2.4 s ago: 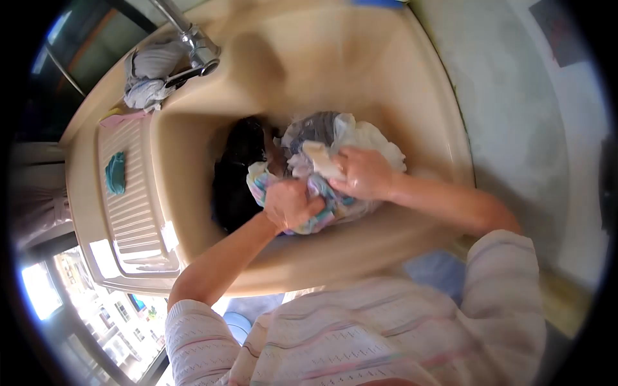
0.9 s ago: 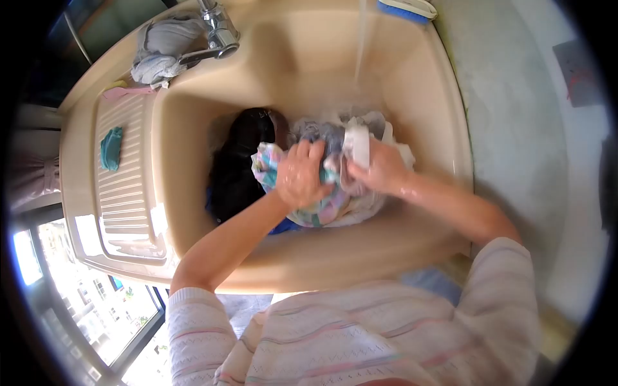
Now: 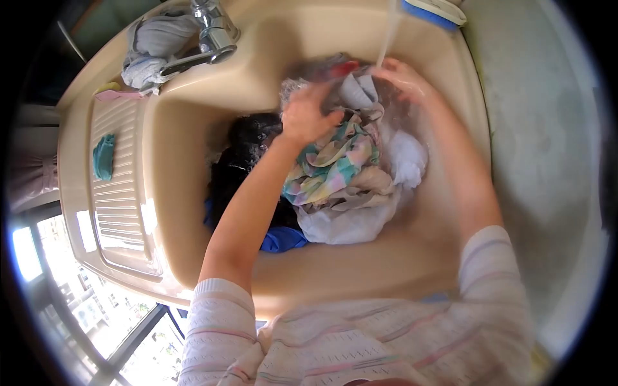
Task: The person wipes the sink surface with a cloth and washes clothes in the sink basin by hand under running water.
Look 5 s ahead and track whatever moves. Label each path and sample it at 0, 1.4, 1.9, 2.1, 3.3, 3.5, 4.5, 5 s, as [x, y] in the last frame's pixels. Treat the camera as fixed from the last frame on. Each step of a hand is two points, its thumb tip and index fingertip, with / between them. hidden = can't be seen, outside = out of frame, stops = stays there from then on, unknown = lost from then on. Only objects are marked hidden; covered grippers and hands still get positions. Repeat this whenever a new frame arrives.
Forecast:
grey garment: [319, 73] [342, 82] [342, 82] [342, 82] [342, 82] [342, 82] [336, 84] [323, 81]
pastel plaid cloth: [330, 162] [334, 184] [335, 202] [336, 199] [329, 186] stops
red patterned cloth: [340, 69] [309, 106] [309, 106] [309, 106] [309, 106] [312, 97] hidden hidden
left hand: [344, 116]/[328, 82] [328, 173]/[318, 142] [334, 225]/[330, 175] [336, 218]/[333, 173] [318, 180]/[313, 148] [347, 139]/[341, 109] [306, 106]/[291, 99] [293, 66]/[309, 84]
right hand: [373, 74]/[379, 67] [336, 119]/[342, 111] [341, 140]/[347, 117] [340, 142]/[341, 113] [365, 93]/[367, 90] [374, 143]/[377, 137] [346, 94]/[355, 82] [330, 95]/[338, 91]

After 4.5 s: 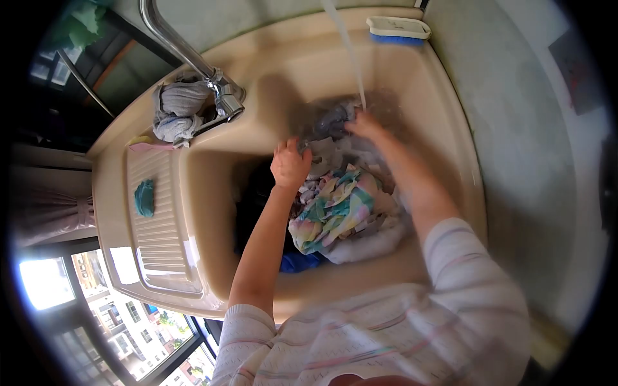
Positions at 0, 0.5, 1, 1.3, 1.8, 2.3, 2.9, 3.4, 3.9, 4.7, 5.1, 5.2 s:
grey garment: [334, 120] [319, 121] [336, 118] [334, 118] [313, 132] [339, 116] [329, 138] [352, 133] [362, 84] [351, 114] [345, 152] [345, 147]
left hand: [309, 145]/[296, 140] [292, 113]/[310, 124] [318, 108]/[320, 104] [340, 141]/[325, 139] [288, 126]/[302, 124] [325, 148]/[318, 148] [306, 113]/[310, 109] [335, 123]/[337, 110] [311, 110]/[307, 95] [308, 120]/[305, 106] [294, 171]/[296, 161] [291, 163]/[294, 153]
right hand: [345, 126]/[352, 113] [330, 131]/[336, 126] [351, 99]/[356, 101] [369, 134]/[376, 130] [282, 155]/[296, 153] [375, 131]/[380, 126] [332, 114]/[339, 116] [362, 123]/[359, 116] [395, 42]/[384, 29] [392, 101]/[392, 92] [394, 165]/[392, 151] [396, 155]/[395, 143]

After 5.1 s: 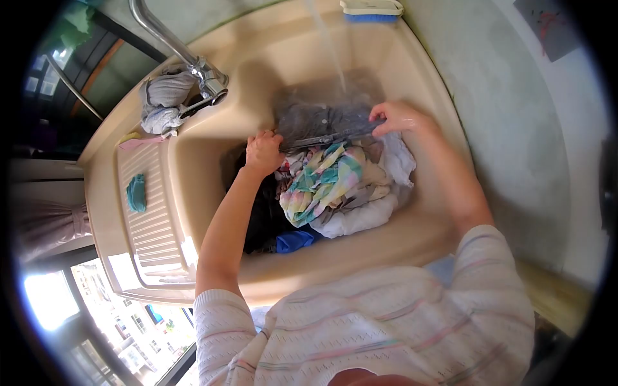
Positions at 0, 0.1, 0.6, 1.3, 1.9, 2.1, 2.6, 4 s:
grey garment: [326, 124] [326, 118] [325, 119] [323, 127] [314, 127] [320, 125] [341, 82] [331, 101]
left hand: [280, 149]/[280, 139] [276, 140]/[278, 131] [281, 140]/[280, 130] [302, 171]/[301, 162] [280, 132]/[283, 124] [291, 139]/[289, 131] [324, 82]/[326, 69] [300, 102]/[307, 102]
right hand: [377, 134]/[374, 122] [377, 124]/[376, 114] [371, 110]/[369, 103] [385, 12]/[383, 10] [358, 130]/[351, 118] [354, 129]/[352, 124] [345, 48]/[342, 61] [350, 92]/[360, 91]

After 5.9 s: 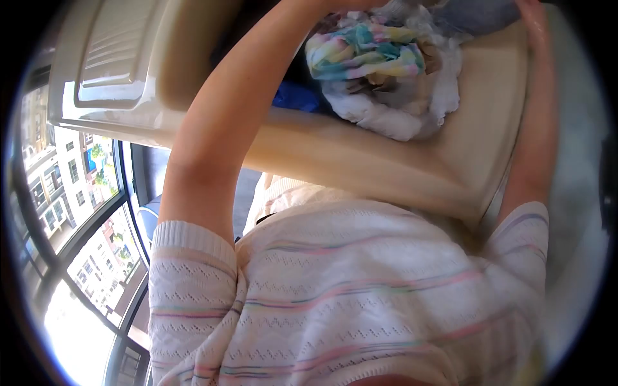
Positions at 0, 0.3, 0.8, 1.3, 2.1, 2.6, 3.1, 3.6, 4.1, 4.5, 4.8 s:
grey garment: [475, 14] [443, 12] outside outside outside [404, 4] outside outside outside outside outside
left hand: [378, 0]/outside [385, 11]/[386, 1] [414, 19]/outside outside outside [430, 16]/[424, 18] outside [394, 15]/[383, 5] [395, 1]/outside outside outside
right hand: outside [450, 12]/[453, 4] outside [396, 13]/outside outside outside outside outside outside outside outside

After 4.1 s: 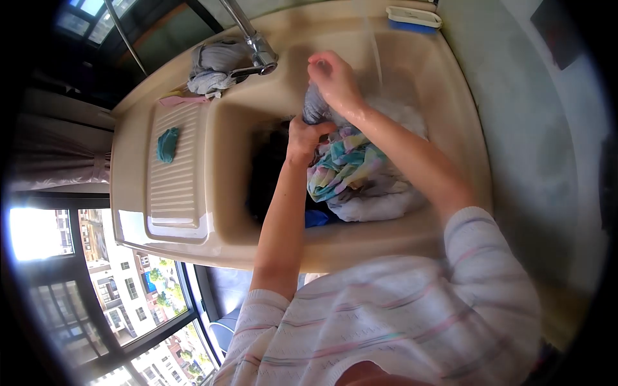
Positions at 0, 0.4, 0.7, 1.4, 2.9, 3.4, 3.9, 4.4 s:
grey garment: [315, 104] [298, 109] [323, 127] [343, 172] [224, 141] [124, 180] [123, 206] [116, 221]
left hand: [333, 126]/[326, 114] [275, 101]/[284, 99] [314, 99]/[308, 107] [373, 198]/[373, 189] [233, 193]/[179, 136] [117, 211]/[99, 200] [121, 221]/[112, 217] [121, 195]/[110, 184]
right hand: [310, 67]/[312, 62] [313, 79]/[313, 76] [318, 106]/[313, 106] [299, 191]/[299, 195] [192, 124]/[199, 115] [207, 146]/[210, 131] [295, 139]/[299, 130] [327, 148]/[333, 143]

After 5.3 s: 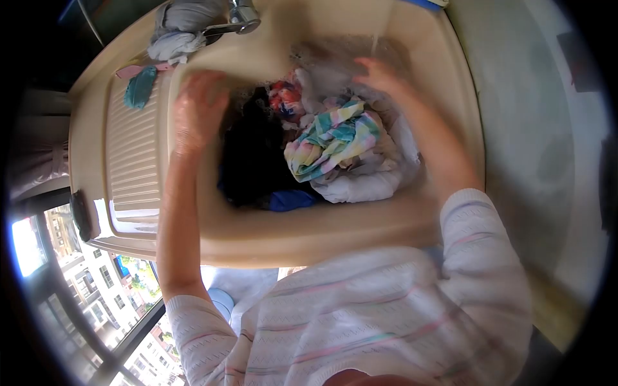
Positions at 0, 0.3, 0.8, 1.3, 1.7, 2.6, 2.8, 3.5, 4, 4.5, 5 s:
white garment: [333, 75] [351, 86] [417, 56] [392, 29] [352, 55] [307, 95] [308, 89] [295, 88] [302, 96] [310, 105] [310, 105]
pale pink garment: hidden hidden hidden [391, 114] [391, 114] [386, 94] [384, 56] [353, 70] [311, 74] [348, 66] [326, 70]
left hand: [223, 93]/[221, 75] [345, 128]/[345, 115] [353, 138]/[349, 121] [357, 36]/[357, 36] [348, 81]/[339, 49] [300, 125]/[298, 121] [302, 124]/[300, 119] [332, 96]/[325, 93] [314, 52]/[327, 54] [326, 72]/[322, 64] [323, 67]/[331, 67]
right hand: [357, 75]/[360, 63] [376, 97]/[379, 92] outside outside [369, 74]/[373, 57] [375, 82]/[379, 76] [386, 24]/[386, 22] [368, 78]/[371, 69] [306, 58]/[304, 62] [358, 68]/[370, 61] [309, 76]/[314, 75]

